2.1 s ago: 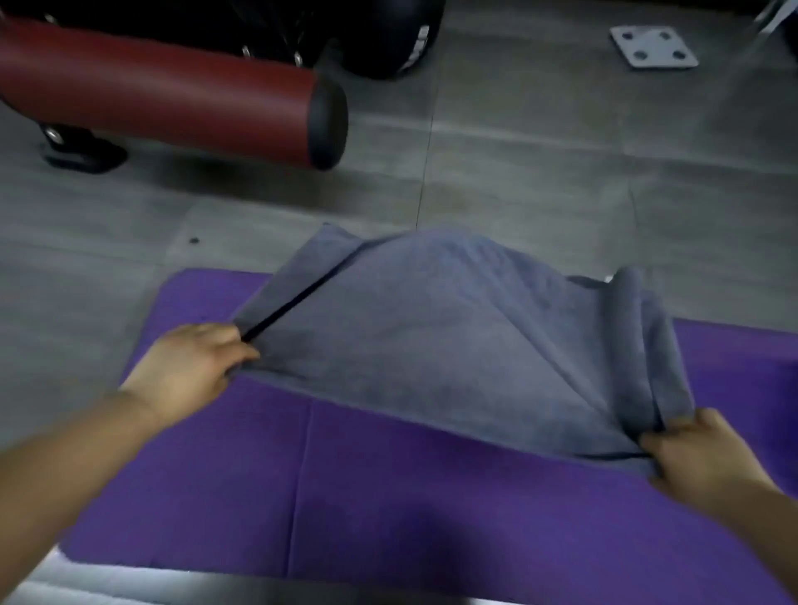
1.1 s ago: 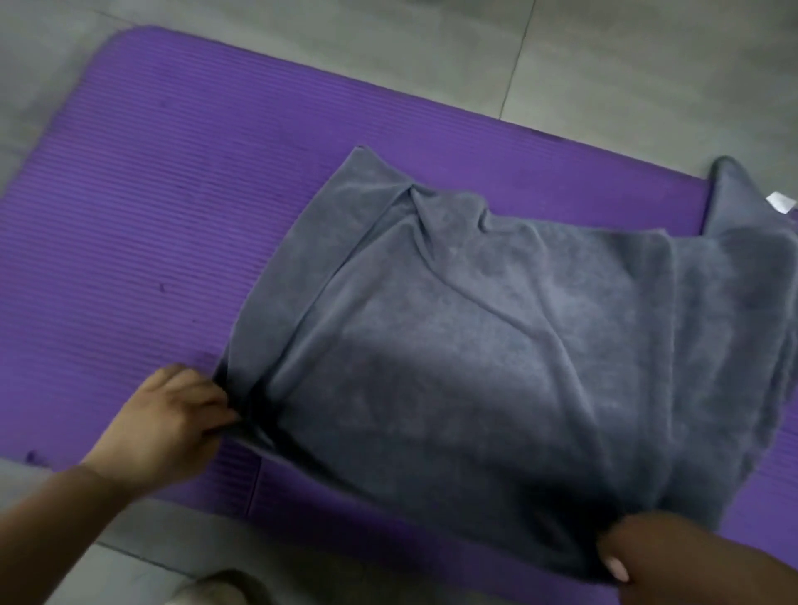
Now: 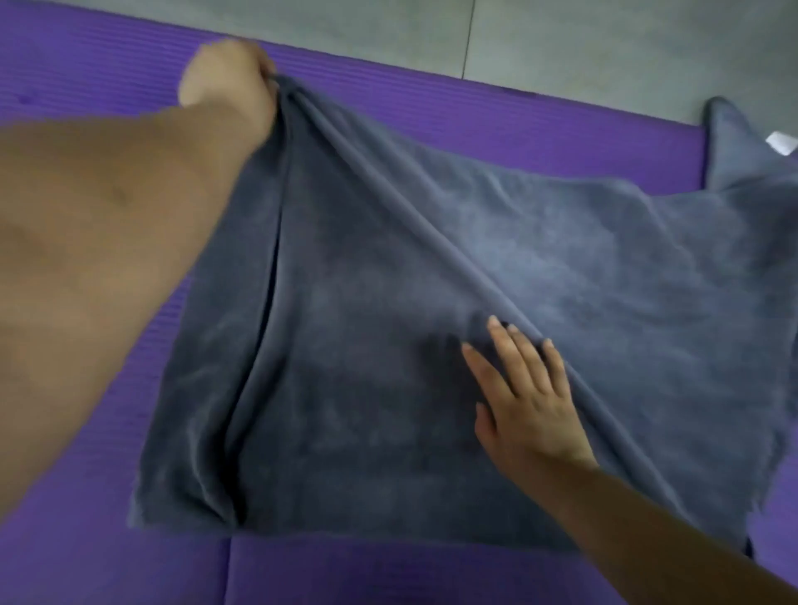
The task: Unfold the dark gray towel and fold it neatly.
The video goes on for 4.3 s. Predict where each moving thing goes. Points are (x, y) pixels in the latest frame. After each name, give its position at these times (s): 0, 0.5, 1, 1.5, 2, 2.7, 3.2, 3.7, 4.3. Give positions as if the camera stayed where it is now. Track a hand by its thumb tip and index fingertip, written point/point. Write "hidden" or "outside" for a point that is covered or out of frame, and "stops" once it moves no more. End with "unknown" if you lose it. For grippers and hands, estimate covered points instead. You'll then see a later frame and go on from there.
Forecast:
dark gray towel: (511, 349) (491, 314) (494, 321) (509, 323) (486, 341) (417, 326) (420, 319) (435, 312) (435, 312)
left hand: (260, 70)/(258, 58) (200, 431)/(202, 409) (205, 415)/(185, 420) (171, 471)/(133, 464) (27, 484)/outside (84, 190)/(104, 170) (123, 74)/(121, 65) (244, 248)/(233, 196) (591, 474)/(581, 407)
right hand: (480, 394)/(469, 335) (439, 388)/(441, 327) (430, 379)/(428, 312) (433, 405)/(437, 342) (419, 399)/(433, 344) (363, 351)/(380, 303) (356, 333)/(375, 300) (345, 366)/(373, 308) (785, 399)/(784, 403)

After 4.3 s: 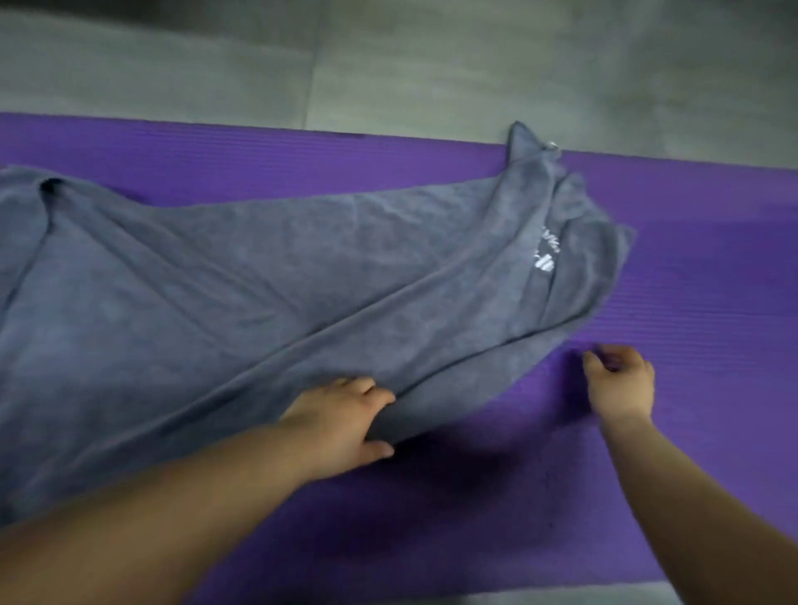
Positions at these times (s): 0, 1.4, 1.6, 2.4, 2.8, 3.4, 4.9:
dark gray towel: (262, 306) (346, 336) (373, 336) (416, 337) (400, 354) (427, 321) (358, 329)
left hand: (403, 431)/(405, 380) (429, 412)/(419, 372) (428, 405)/(407, 366) (424, 233)/(418, 186) (431, 232)/(422, 223) (487, 391)/(484, 348) outside
right hand: (577, 346)/(588, 352) (748, 468)/(780, 468) (752, 436)/(795, 433) (716, 319)/(726, 321) (697, 290)/(710, 301) (703, 325)/(732, 320) (199, 391)/(210, 335)

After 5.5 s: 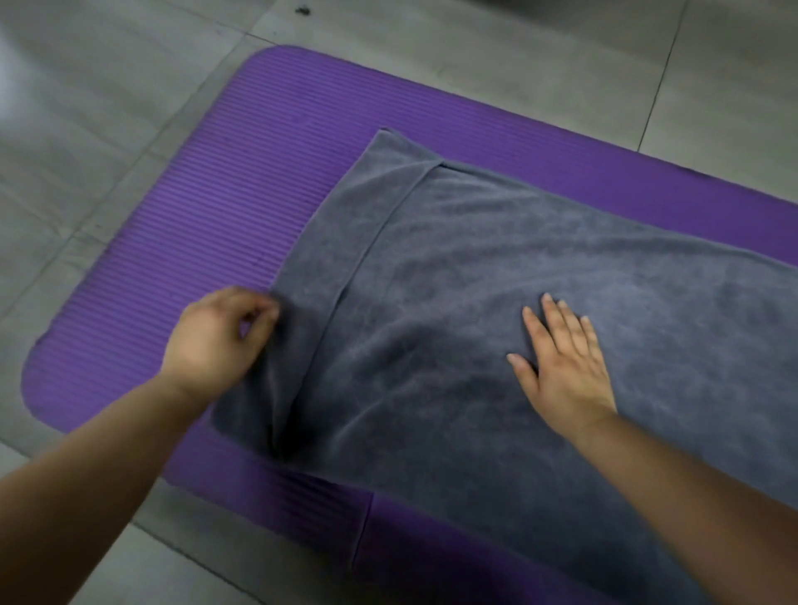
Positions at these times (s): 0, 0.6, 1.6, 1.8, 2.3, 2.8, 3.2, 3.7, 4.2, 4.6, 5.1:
dark gray towel: (586, 387) (588, 372) (593, 363) (601, 366) (603, 374) (754, 448) (752, 448) outside outside outside outside
left hand: (276, 309)/(271, 317) (430, 141)/(430, 138) (339, 266)/(336, 252) (352, 291)/(343, 276) (243, 390)/(234, 382) (455, 515)/(452, 475) (505, 316)/(476, 255) (487, 210)/(490, 227) outside outside outside
right hand: (507, 333)/(527, 326) (516, 329)/(522, 306) (513, 349)/(525, 318) (507, 348)/(522, 307) (514, 347)/(525, 295) (409, 387)/(413, 377) (454, 444)/(436, 409) (624, 480)/(569, 420) outside outside outside

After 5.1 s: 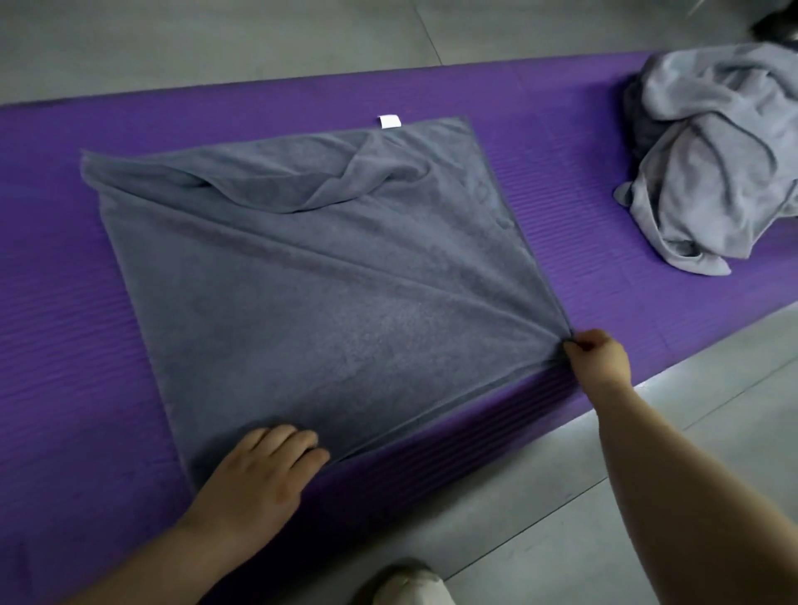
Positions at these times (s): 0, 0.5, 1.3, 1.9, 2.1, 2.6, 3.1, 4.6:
dark gray towel: (324, 281) (334, 272) (55, 264) outside hidden hidden hidden (45, 386)
left hand: (291, 474)/(326, 452) (237, 421)/(238, 416) outside unknown
right hand: (567, 342)/(572, 341) (549, 366)/(550, 331) (406, 187)/(430, 156) unknown

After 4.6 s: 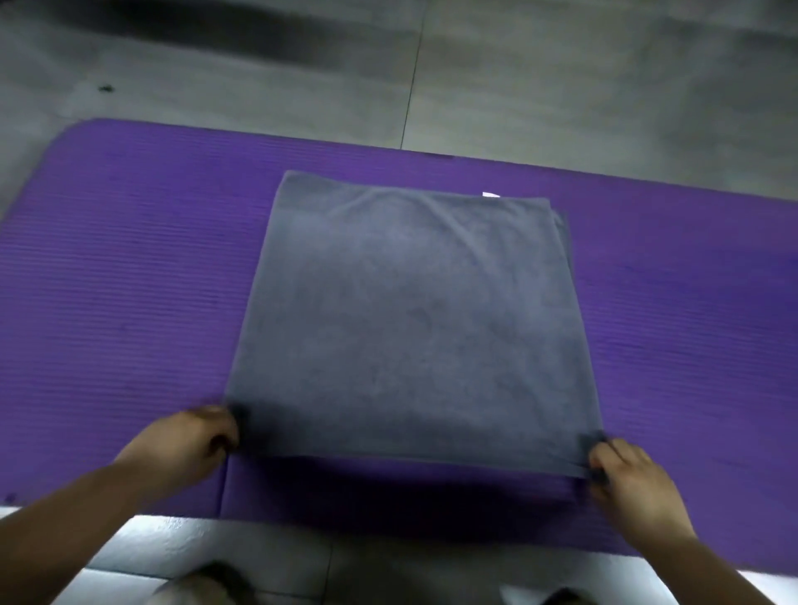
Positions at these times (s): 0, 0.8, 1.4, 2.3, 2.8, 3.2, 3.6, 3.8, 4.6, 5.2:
dark gray towel: (415, 322) (407, 343) (413, 328) (334, 318) (334, 322) (330, 317) (322, 327) (300, 360) (341, 375) (330, 363)
left hand: (218, 450)/(241, 418) (401, 348)/(407, 353) (524, 324)/(512, 289) (307, 239)/(302, 254) (280, 213)/(267, 182) (201, 383)/(210, 368) (230, 417)/(211, 417) (192, 453)/(187, 437) (254, 357)/(233, 329) (244, 344)/(232, 332)
right hand: (597, 515)/(599, 471) (588, 468)/(615, 473) (550, 427)/(546, 406) (242, 461)/(240, 438) (205, 478)/(212, 457) (361, 394)/(373, 383) (380, 429)/(387, 430) (378, 448)/(390, 456) (384, 222)/(386, 221) (277, 193)/(279, 184)

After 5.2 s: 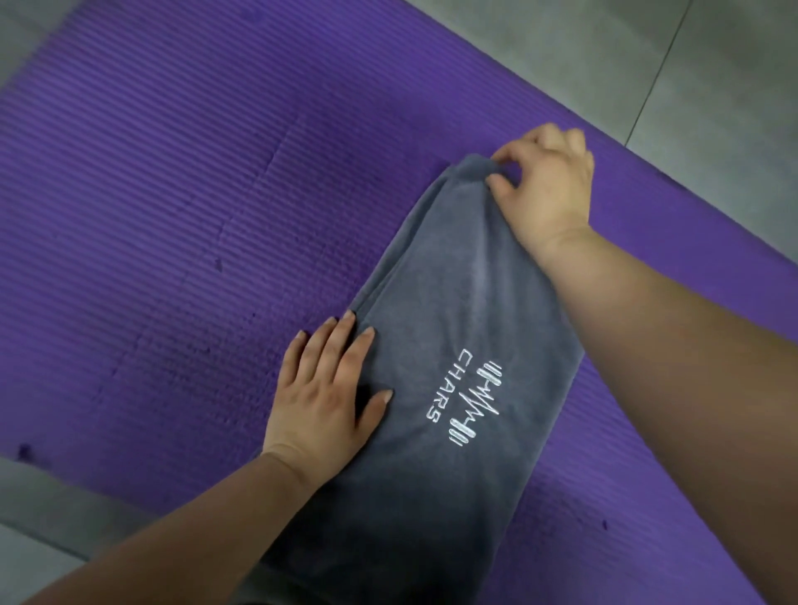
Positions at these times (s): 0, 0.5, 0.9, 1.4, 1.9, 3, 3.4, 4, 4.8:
dark gray towel: (436, 387) (435, 391) (438, 386) (446, 488) (465, 346) (435, 370) (432, 359) (440, 369) (427, 363)
left hand: (388, 368)/(360, 327) (314, 424)/(284, 405) (278, 477)/(248, 500) (287, 567)/(276, 455) (401, 255)/(418, 275) (397, 340)/(349, 262) (371, 262)/(354, 223) (326, 462)/(340, 397) (350, 322)/(315, 322)
right hand: (494, 165)/(494, 148) (474, 307)/(473, 271) outside/(428, 591) outside (602, 335)/(597, 313) (563, 329)/(580, 300) (564, 325)/(574, 284) (538, 483)/(524, 432) (557, 359)/(552, 323)

